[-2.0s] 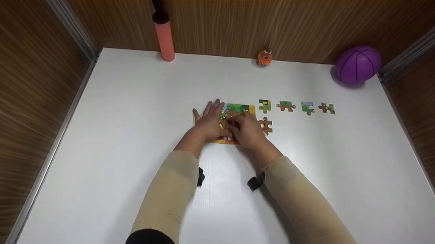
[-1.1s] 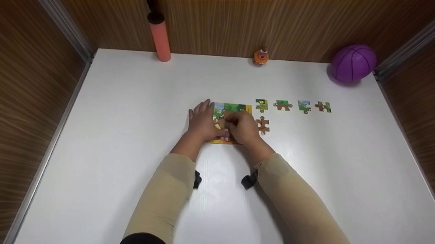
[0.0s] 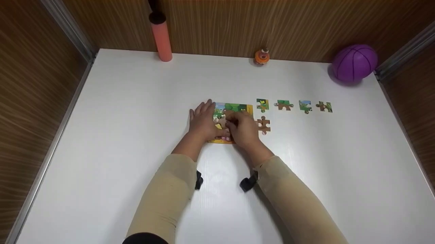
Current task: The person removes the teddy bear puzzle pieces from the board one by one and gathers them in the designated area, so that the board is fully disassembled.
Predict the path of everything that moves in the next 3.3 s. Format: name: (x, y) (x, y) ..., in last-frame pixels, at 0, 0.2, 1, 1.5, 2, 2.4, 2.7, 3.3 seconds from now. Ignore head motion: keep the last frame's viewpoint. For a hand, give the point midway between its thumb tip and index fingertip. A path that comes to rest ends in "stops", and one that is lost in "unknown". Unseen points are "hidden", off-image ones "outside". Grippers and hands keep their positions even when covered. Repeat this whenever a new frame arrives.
puzzle piece with bear's raised paw and cheek: (221, 122) (221, 122) (221, 121) (221, 121) (221, 121) (224, 118) (231, 116) (261, 115)
right hand: (231, 119) (231, 119) (231, 119) (231, 118) (232, 119) (236, 116) (244, 115) (272, 115)

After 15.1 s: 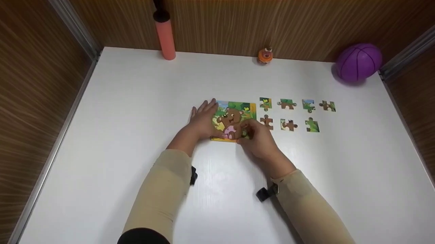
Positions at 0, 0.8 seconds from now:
puzzle piece with pink bear belly: (235, 131) (265, 127)
right hand: (243, 132) (273, 125)

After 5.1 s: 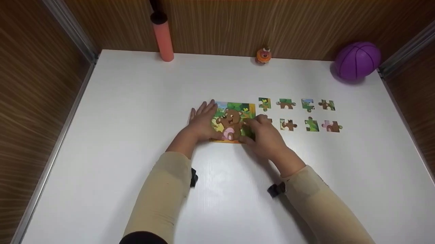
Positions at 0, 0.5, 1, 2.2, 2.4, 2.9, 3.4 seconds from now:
yellow-green corner puzzle piece with bear foot: (218, 130) (218, 130) (218, 130) (223, 129) (223, 127) (225, 130) (245, 135)
right hand: (245, 127) (231, 129) (229, 132) (233, 129) (231, 129) (233, 127) (254, 133)

